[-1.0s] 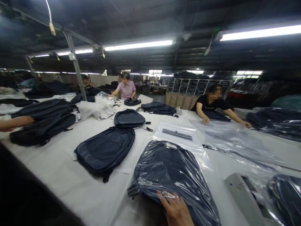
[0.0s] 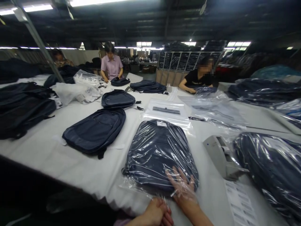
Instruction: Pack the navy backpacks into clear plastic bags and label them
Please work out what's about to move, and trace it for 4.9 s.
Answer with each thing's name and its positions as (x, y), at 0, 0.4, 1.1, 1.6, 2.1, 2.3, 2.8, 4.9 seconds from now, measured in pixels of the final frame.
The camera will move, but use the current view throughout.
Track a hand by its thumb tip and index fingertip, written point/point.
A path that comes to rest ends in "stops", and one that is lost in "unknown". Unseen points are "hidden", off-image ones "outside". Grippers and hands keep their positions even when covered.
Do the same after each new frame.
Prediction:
navy backpack in clear plastic bag: (161, 157) (159, 159) (161, 157) (162, 155) (164, 152) (164, 153) (162, 155) (161, 153)
left hand: (172, 201)/(170, 209) (174, 212)/(171, 222) (169, 174)/(180, 173) (177, 184)/(180, 176) (182, 177)/(185, 172) (181, 182)/(185, 175) (187, 187)/(190, 186) (128, 184)/(130, 171)
right hand: (179, 188)/(166, 170) (184, 205)/(181, 179) (194, 208)/(193, 214) (193, 201)/(191, 204) (198, 205)/(194, 205) (194, 198)/(192, 196) (194, 193)/(191, 194) (162, 184)/(155, 164)

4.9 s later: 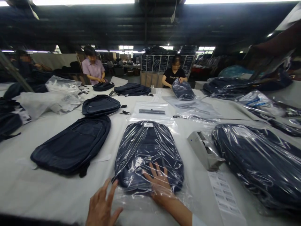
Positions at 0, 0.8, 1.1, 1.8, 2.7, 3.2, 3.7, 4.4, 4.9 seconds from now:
navy backpack in clear plastic bag: (149, 157) (145, 162) (148, 163) (152, 160) (152, 160) (152, 160) (151, 152) (143, 145) (142, 144)
sheet of barcode labels: (224, 195) (224, 195) (224, 195) (229, 196) (232, 191) (227, 179) (227, 179) hidden hidden
small white barcode sticker: hidden hidden hidden (239, 212) (240, 206) (210, 182) (184, 161) (149, 135) (149, 137)
right hand: (151, 190)/(143, 170) (187, 224)/(179, 213) (242, 219)/(241, 218) (249, 216)/(241, 206) (246, 211)/(245, 212) unknown

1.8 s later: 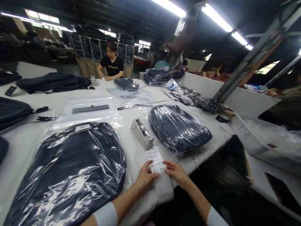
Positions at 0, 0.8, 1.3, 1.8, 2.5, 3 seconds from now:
navy backpack in clear plastic bag: (73, 176) (73, 176) (73, 176) (74, 162) (63, 158) (62, 156)
sheet of barcode labels: (156, 161) (156, 157) (143, 156) (143, 156) hidden hidden
small white barcode sticker: (161, 169) (161, 165) (141, 159) (116, 153) (81, 138) (85, 139)
left hand: (160, 173)/(152, 161) (157, 166)/(158, 165) (121, 133)/(120, 128) (96, 142)/(95, 136) (95, 156)/(96, 144) (94, 155)/(96, 143)

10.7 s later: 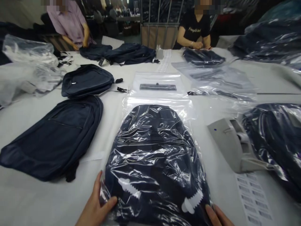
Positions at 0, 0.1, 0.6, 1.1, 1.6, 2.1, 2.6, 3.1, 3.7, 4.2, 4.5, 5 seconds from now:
navy backpack in clear plastic bag: (154, 164) (155, 165) (156, 151) (153, 161) (153, 159) (153, 161) (153, 157) (153, 155) (153, 153) (154, 153) (154, 152) (153, 162)
left hand: (114, 190)/(100, 170) (116, 195)/(104, 173) (113, 183)/(111, 168) (105, 225)/(100, 212) outside/(162, 219) (135, 218)/(137, 204) (131, 199)/(136, 189) (154, 211)/(155, 213) (151, 205)/(152, 208) (150, 204)/(153, 206) (147, 205)/(154, 205) outside/(147, 219)

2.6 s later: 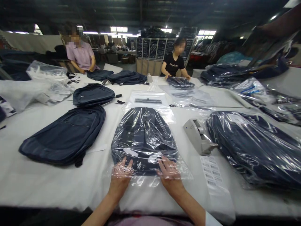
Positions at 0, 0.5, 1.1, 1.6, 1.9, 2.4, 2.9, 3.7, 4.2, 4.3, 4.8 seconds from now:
left hand: (129, 171)/(133, 163) (145, 183)/(146, 184) (143, 180)/(144, 181) (142, 181)/(144, 182) (140, 185)/(145, 183) (137, 189)/(140, 170) (125, 175)/(138, 170) (141, 184)/(143, 178) (147, 177)/(149, 173) (145, 176)/(147, 177) (144, 175)/(146, 176)
right hand: (159, 168)/(160, 160) (152, 173)/(148, 159) (151, 172)/(148, 159) (150, 173)/(149, 159) (153, 169)/(148, 158) (161, 189)/(154, 184) (167, 175)/(161, 172) (163, 183)/(157, 180) (164, 176)/(161, 180) (164, 180)/(162, 180) (185, 186)/(176, 184)

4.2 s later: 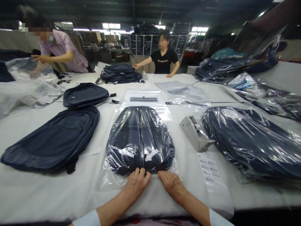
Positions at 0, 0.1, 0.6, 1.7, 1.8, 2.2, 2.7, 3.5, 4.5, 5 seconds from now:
left hand: (144, 178)/(146, 173) (143, 177)/(144, 177) (142, 176)/(144, 177) (146, 161)/(142, 170) (147, 161)/(143, 170) (147, 161)/(143, 170) (147, 161)/(146, 166) (98, 165)/(111, 153) (84, 166)/(88, 174) (120, 185)/(120, 168)
right hand: (161, 175)/(159, 179) (162, 179)/(160, 179) (183, 184)/(174, 183) (173, 156)/(175, 157) (173, 156)/(175, 158) (189, 160)/(182, 167) (148, 170)/(141, 154) (141, 166)/(142, 170) (143, 161)/(146, 167) (146, 160)/(148, 165)

